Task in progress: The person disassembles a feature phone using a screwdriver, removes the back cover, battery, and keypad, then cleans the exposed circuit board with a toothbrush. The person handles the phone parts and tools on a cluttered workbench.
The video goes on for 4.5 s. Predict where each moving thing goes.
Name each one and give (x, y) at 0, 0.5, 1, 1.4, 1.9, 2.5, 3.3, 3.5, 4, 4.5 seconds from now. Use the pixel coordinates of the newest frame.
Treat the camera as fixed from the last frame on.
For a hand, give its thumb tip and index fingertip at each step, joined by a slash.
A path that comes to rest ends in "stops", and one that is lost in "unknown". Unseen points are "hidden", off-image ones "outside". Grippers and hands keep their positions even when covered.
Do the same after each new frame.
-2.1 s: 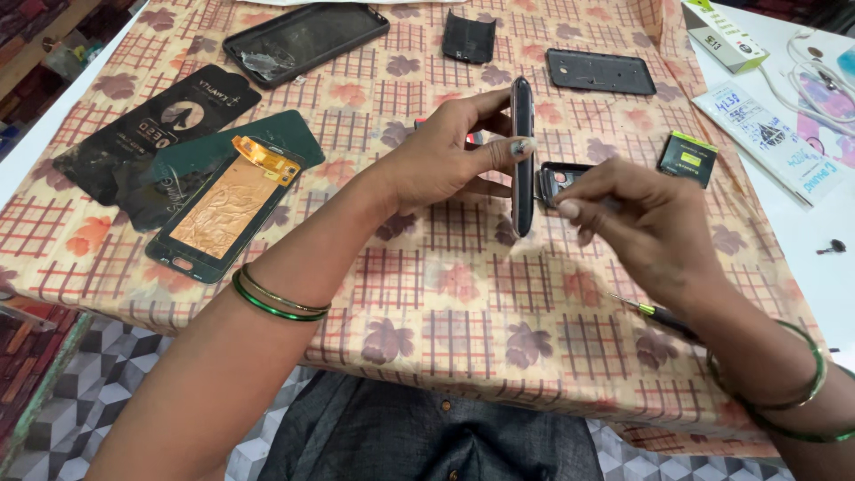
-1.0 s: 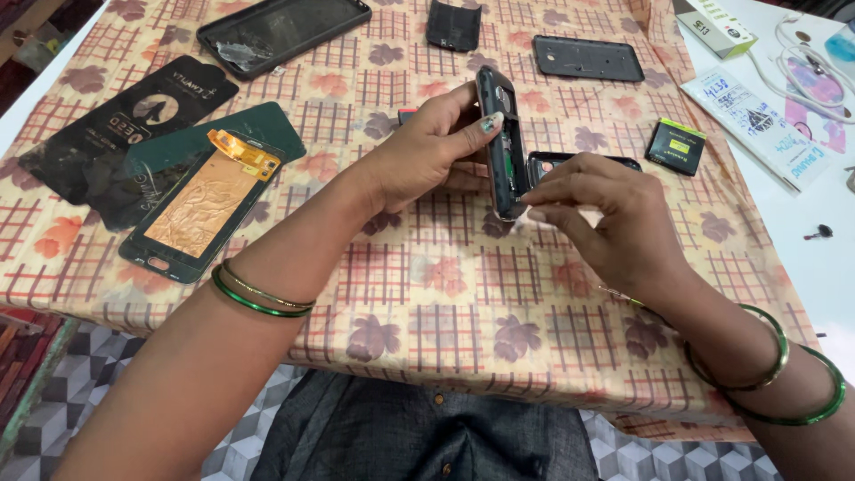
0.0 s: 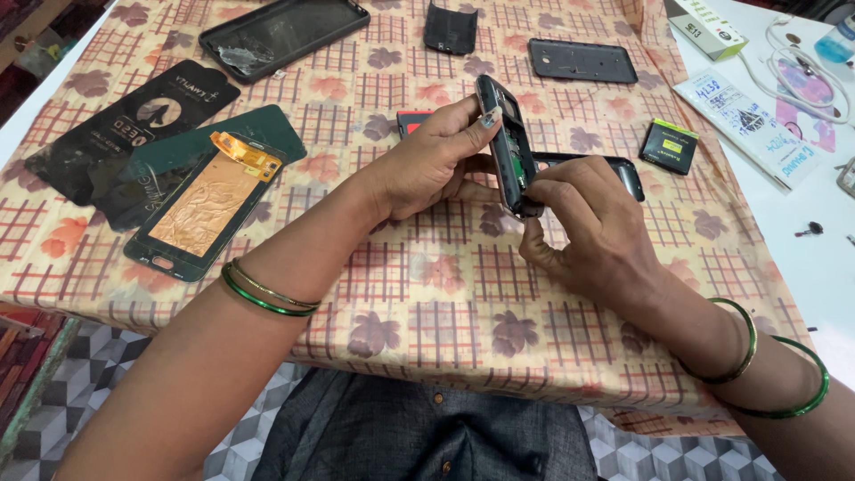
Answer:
feature phone body with circuit board and screen: (508, 147) (514, 139) (509, 147) (497, 184) (499, 189) (499, 205) (523, 202) stops
left hand: (494, 118)/(514, 125) (493, 104)/(473, 113) (490, 120)/(478, 123) (489, 191)/(455, 139) (477, 240)/(494, 166) (483, 229)/(497, 175) (500, 175)/(522, 158) (509, 171)/(526, 153) (501, 183)/(520, 158) (508, 174)/(531, 152)
right hand: (533, 215)/(535, 187) (547, 195)/(549, 161) (567, 174)/(545, 132) (561, 184)/(532, 159) (565, 183)/(535, 179) (540, 229)/(532, 191) (560, 183)/(541, 189) (559, 183)/(540, 187) (557, 182)/(533, 180) (557, 181)/(534, 183)

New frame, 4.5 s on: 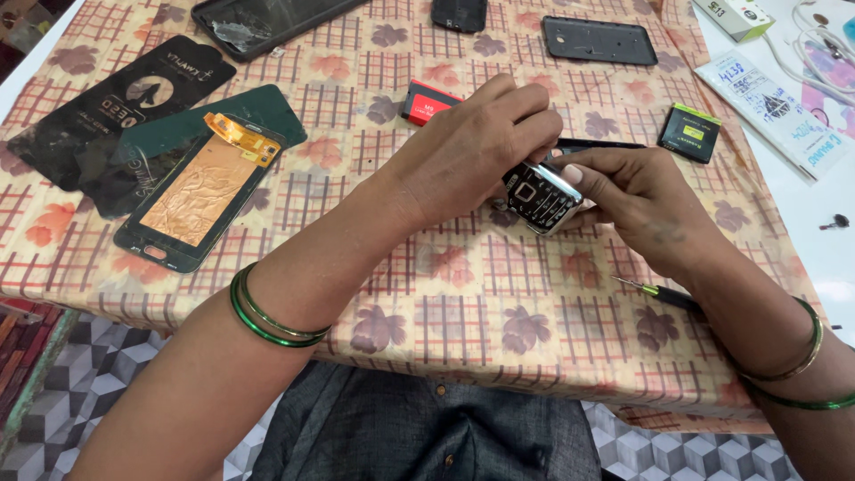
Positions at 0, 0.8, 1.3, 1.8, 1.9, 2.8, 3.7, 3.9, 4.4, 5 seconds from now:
feature phone body with circuit board and screen: (534, 194) (542, 190) (528, 178) (546, 189) (544, 187) (545, 173) (509, 174) (513, 175) (516, 177) (513, 182)
black and green screwdriver: (673, 298) (673, 298) (673, 298) (673, 298) (673, 298) (673, 298) (662, 267) (605, 253) (581, 232) (584, 224)
left hand: (519, 161)/(545, 138) (530, 137)/(533, 134) (477, 130)/(476, 118) (517, 131)/(507, 133) (521, 131)/(513, 129) (513, 192)/(531, 120) (459, 223)/(501, 112) (473, 239)/(528, 110) (478, 252)/(553, 114) (470, 241)/(532, 113)
right hand: (570, 169)/(545, 171) (577, 173)/(567, 164) (581, 179)/(569, 164) (544, 178)/(539, 163) (545, 179)/(538, 163) (541, 205)/(544, 173) (671, 290)/(679, 263) (623, 275)/(620, 242) (612, 257)/(608, 227) (620, 246)/(612, 215)

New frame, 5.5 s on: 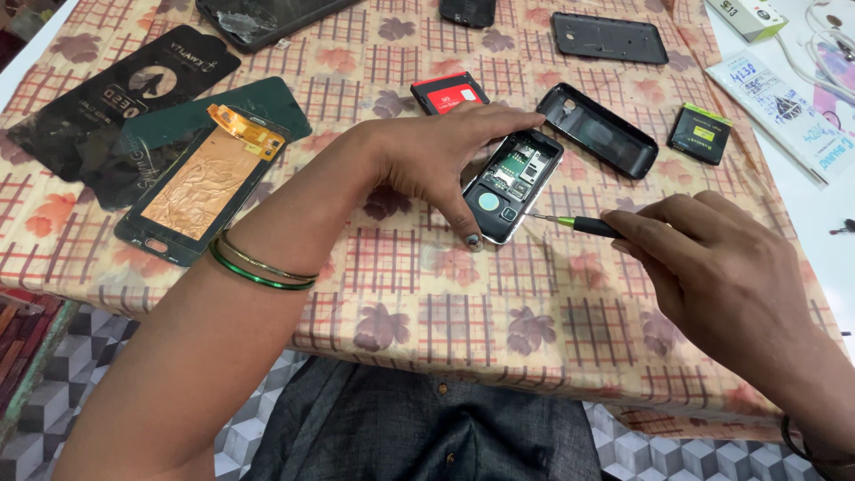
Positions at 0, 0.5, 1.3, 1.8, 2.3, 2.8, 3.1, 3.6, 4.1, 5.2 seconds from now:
feature phone body with circuit board and screen: (512, 183) (512, 184) (510, 177) (512, 190) (513, 191) (516, 193) (516, 193) (521, 192) (531, 186) (513, 178)
black inner phone frame: hidden hidden hidden hidden hidden hidden hidden (507, 196) (515, 183) (481, 112)
black and green screwdriver: (594, 226) (596, 217) (572, 232) (582, 236) (601, 265) (589, 267) (571, 275) (568, 268) (570, 246) (658, 283)
left hand: (465, 245)/(538, 113) (467, 246)/(538, 108) (469, 245)/(533, 109) (443, 236)/(529, 111) (454, 244)/(536, 117) (452, 249)/(535, 122) (454, 251)/(539, 126) (467, 259)/(542, 115) (489, 238)/(512, 183) (430, 123)/(428, 96)
right hand: (625, 247)/(616, 220) (627, 228)/(603, 208) (594, 246)/(585, 226) (634, 257)/(596, 224) (651, 282)/(619, 248) (659, 291)/(600, 254) (622, 317)/(590, 260) (585, 291)/(576, 263) (599, 274)/(585, 235) (605, 151)/(594, 142)

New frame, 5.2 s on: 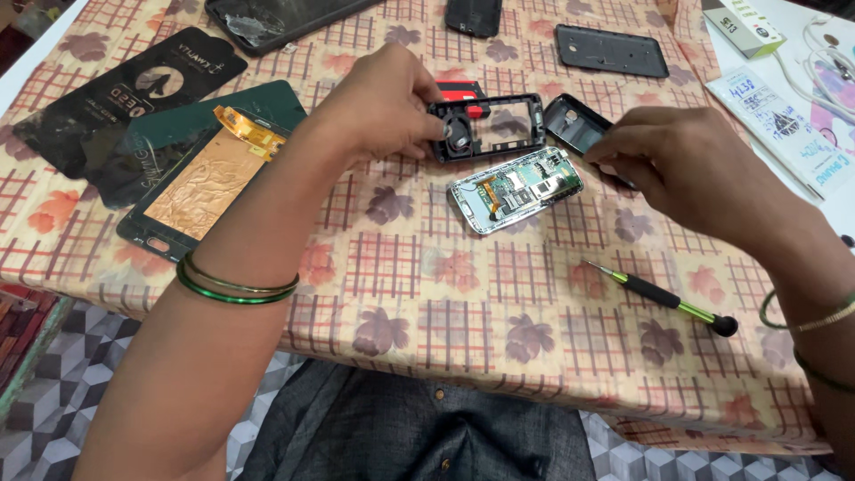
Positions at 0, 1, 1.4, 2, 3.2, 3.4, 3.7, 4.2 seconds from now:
feature phone body with circuit board and screen: (517, 190) (532, 226) (538, 233) (527, 225) (605, 157) (597, 159) (589, 176) (583, 229)
black inner phone frame: (489, 127) (452, 143) stops
silver front phone housing with keypad: hidden hidden hidden (522, 229) (532, 225) (519, 238) (460, 226) (407, 206)
black and green screwdriver: (661, 297) (661, 297) (661, 297) (659, 398) (500, 172) (488, 183) (432, 171) (395, 134)
left hand: (437, 134)/(435, 108) (444, 180)/(448, 137) (463, 128)/(460, 95) (630, 420)/(632, 385) (487, 244)/(486, 188) (476, 251)/(487, 179) (406, 232)/(423, 177) (412, 198)/(419, 132)
right hand: (608, 166)/(597, 157) (584, 266)/(554, 202) (589, 274)/(557, 209) (571, 269)/(543, 195) (639, 152)/(632, 140) (629, 153)/(624, 141) (624, 186)/(622, 172) (630, 263)/(627, 243)

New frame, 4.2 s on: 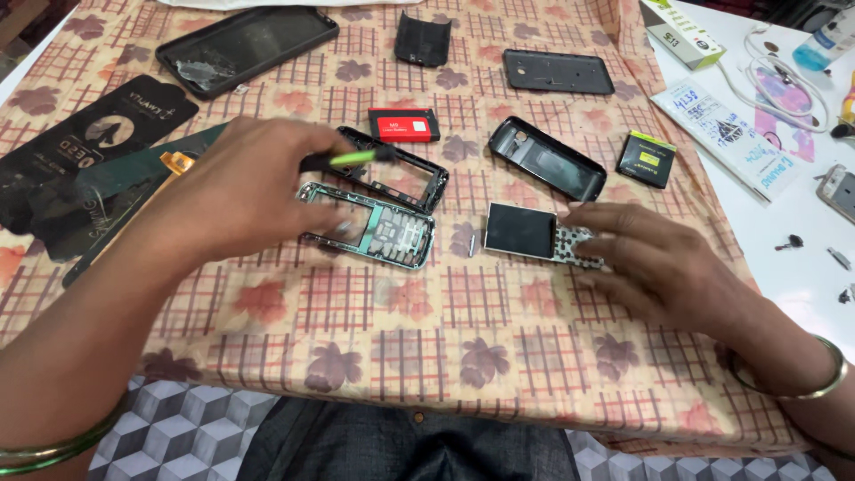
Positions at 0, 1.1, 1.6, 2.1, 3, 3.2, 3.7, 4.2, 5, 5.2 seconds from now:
feature phone body with circuit board and screen: (541, 237) (566, 229) (558, 230) (563, 227) (557, 225) (560, 225) (556, 215) (553, 224) (536, 240) (533, 240)
silver front phone housing with keypad: (366, 226) (346, 219) stops
black and green screwdriver: (347, 158) (683, 247) (638, 231) (633, 219) (613, 220) stops
yellow and pink toothbrush: (848, 107) (848, 107) (848, 107) (848, 107) (848, 107) outside (836, 55) outside (738, 171) (718, 137)
left hand: (365, 219)/(369, 155) (539, 265)/(542, 199) (537, 257)/(543, 205) (542, 254)/(556, 198) (534, 258)/(536, 186) (536, 264)/(534, 190) (534, 252)/(532, 182) (530, 264)/(527, 203) (511, 272)/(523, 211) (504, 259)/(520, 214)
right hand: (585, 267)/(582, 249) (732, 262)/(735, 252) (668, 258)/(671, 244) (656, 241)/(662, 225) (851, 79)/(847, 75) (843, 66)/(847, 74) (835, 35)/(846, 33) (817, 53)/(828, 32) (683, 176)/(688, 226) (669, 165)/(646, 168)

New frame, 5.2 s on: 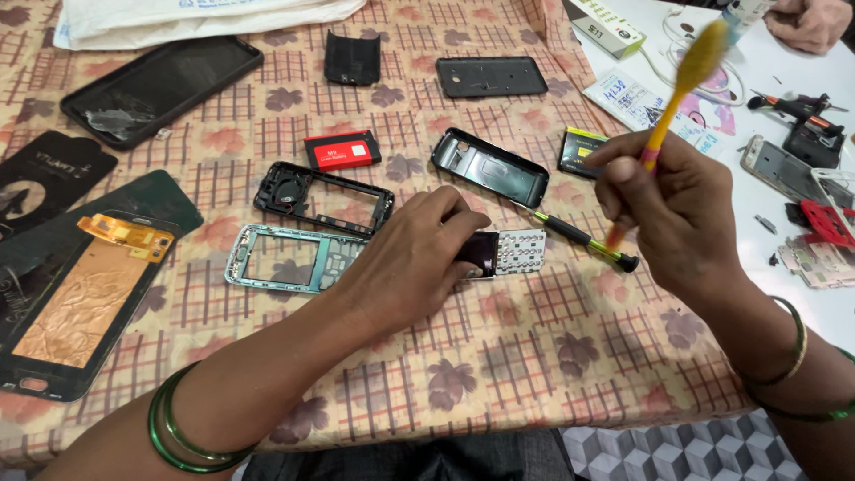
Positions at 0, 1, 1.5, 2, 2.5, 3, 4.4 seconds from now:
feature phone body with circuit board and screen: (497, 253) (523, 242) (521, 239) (531, 234) (510, 260) (520, 284) (531, 309)
yellow and pink toothbrush: (660, 134) (630, 197) (581, 310) (636, 236) (565, 240) (653, 197) (610, 348)
left hand: (471, 275)/(480, 227) (509, 270)/(497, 276) (489, 247)/(491, 248) (499, 248)/(503, 210) (472, 256)/(483, 233) (485, 281)/(487, 253) (504, 309)/(503, 299)
right hand: (618, 165)/(596, 170) (586, 232)/(584, 202) (529, 277)/(538, 247) (557, 242)/(564, 231) (542, 262)/(546, 249) (674, 220)/(654, 214) (583, 325)/(590, 316)

